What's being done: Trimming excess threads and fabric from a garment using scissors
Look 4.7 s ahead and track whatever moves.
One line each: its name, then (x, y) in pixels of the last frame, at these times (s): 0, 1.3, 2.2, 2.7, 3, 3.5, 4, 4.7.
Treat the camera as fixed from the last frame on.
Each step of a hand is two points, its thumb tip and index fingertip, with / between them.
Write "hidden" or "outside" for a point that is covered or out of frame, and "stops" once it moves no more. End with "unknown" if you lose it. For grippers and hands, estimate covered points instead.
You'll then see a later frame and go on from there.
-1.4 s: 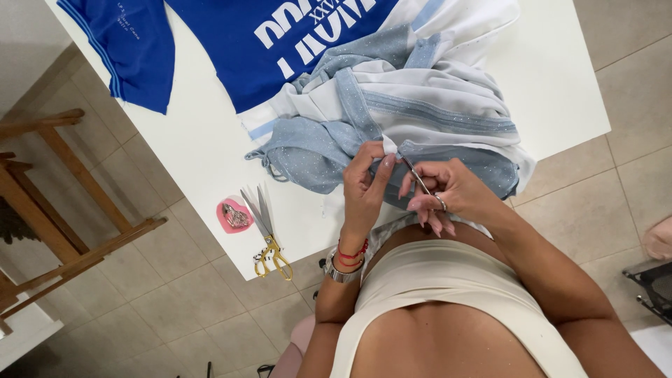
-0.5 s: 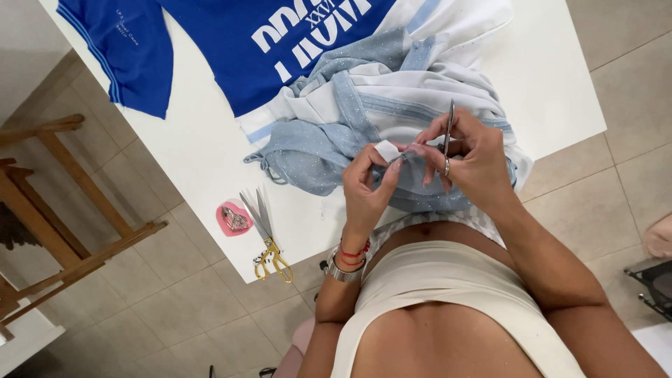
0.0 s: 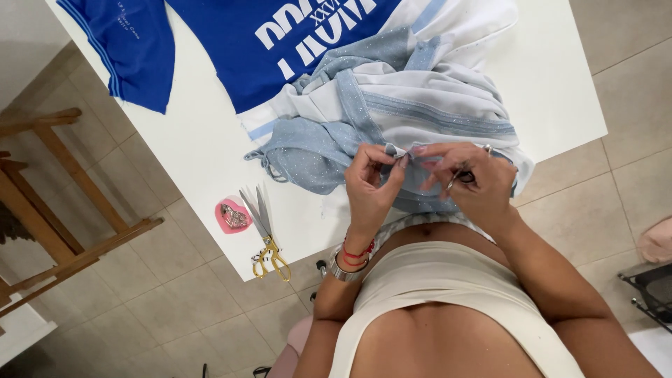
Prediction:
small silver scissors: (462, 173) (464, 171) (497, 157) (466, 165) (474, 169) (472, 157) (454, 150) (475, 175)
left hand: (402, 160)/(388, 167) (410, 163)/(386, 139) (410, 159)/(391, 138) (415, 161)/(391, 133) (413, 160)/(388, 134) (411, 161)/(389, 135) (409, 155)/(391, 132) (398, 154)/(373, 135)
right hand: (431, 163)/(443, 168) (426, 151)/(447, 171) (483, 138)/(481, 143) (436, 142)/(446, 164) (440, 145)/(450, 163) (441, 132)/(459, 157) (422, 151)/(437, 136) (465, 207)/(428, 180)

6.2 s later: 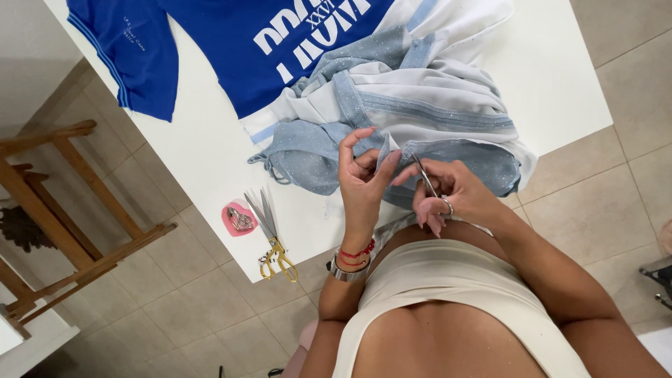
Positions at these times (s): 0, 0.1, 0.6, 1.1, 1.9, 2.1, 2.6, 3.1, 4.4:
small silver scissors: (429, 185) (429, 186) (428, 188) (427, 187) (423, 187) (423, 187) (459, 139) (443, 135) (462, 143)
left hand: (397, 157)/(369, 133) (395, 158)/(367, 135) (394, 157)/(368, 134) (393, 155)/(369, 133) (398, 160)/(373, 143) (396, 159)/(372, 144) (404, 157)/(401, 151) stops
right hand: (413, 210)/(399, 185) (415, 213)/(400, 189) (414, 214)/(396, 188) (412, 211)/(395, 187) (407, 212)/(399, 187) (405, 212)/(398, 188) (429, 152)/(429, 130) (416, 144)/(421, 126) (441, 155)/(446, 136)

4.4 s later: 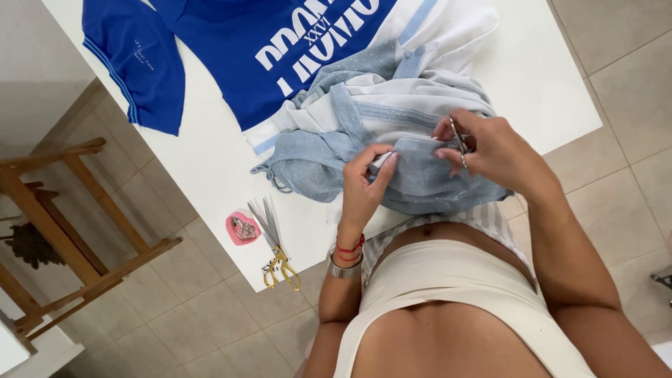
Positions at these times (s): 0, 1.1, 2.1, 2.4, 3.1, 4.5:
small silver scissors: (459, 144) (470, 188) (316, 209) (275, 226) stops
light blue sparkly dress: (388, 134) (346, 144) stops
left hand: (394, 154)/(397, 156) (434, 207)/(428, 175) (308, 228)/(313, 230) (321, 239)/(295, 240) outside outside
right hand: (439, 156)/(443, 138) (436, 190)/(436, 155) (374, 241)/(337, 237) (400, 234)/(371, 230) (210, 343)/(208, 343) (13, 328)/(10, 322)

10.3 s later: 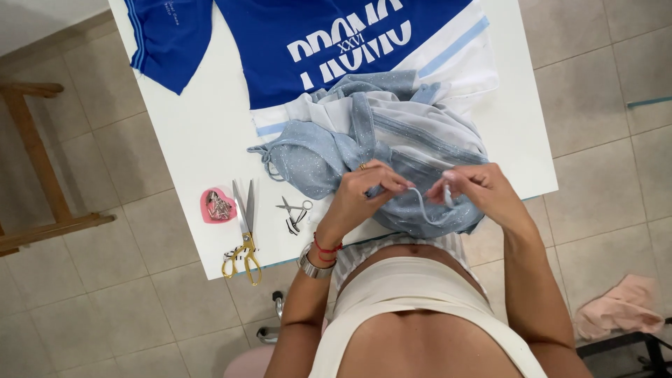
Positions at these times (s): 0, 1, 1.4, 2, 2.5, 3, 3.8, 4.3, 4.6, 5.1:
light blue zipper: (425, 208) (413, 196) (432, 154) (403, 149) (410, 149) (413, 150) (410, 162) stops
left hand: (409, 187)/(406, 190) (385, 181)/(388, 174) (377, 150)/(387, 144) (376, 176)/(378, 175) (395, 155)/(390, 153) (401, 163)/(401, 154) (393, 172)/(397, 165) stops
right hand: (439, 174)/(430, 189) (414, 206)/(409, 206) (419, 165)/(417, 157) (400, 162)/(400, 157) (408, 163)/(409, 155) (411, 162)/(412, 155) (409, 174)/(407, 165) (413, 171)/(414, 165) (409, 179)/(410, 174) (408, 178)/(409, 177)

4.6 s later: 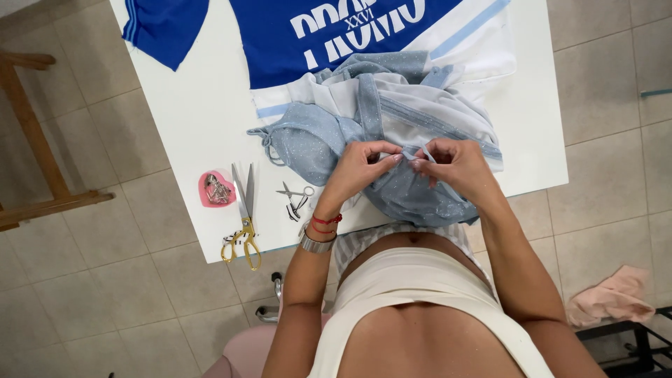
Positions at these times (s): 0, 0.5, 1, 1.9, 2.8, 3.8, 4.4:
light blue zipper: (419, 154) (419, 155) (417, 152) (415, 153) (412, 152) (441, 166) (432, 161)
left hand: (398, 160)/(407, 153) (403, 160)/(405, 155) (400, 152)/(403, 147) (398, 158)/(400, 151) (397, 156)/(399, 149) (383, 155)/(384, 150) (374, 157)/(376, 152)
right hand: (415, 168)/(417, 164) (414, 167)/(415, 166) (413, 163)/(415, 161) (412, 164)/(414, 160) (410, 161)/(409, 151) (449, 182)/(447, 153) (441, 176)/(431, 157)

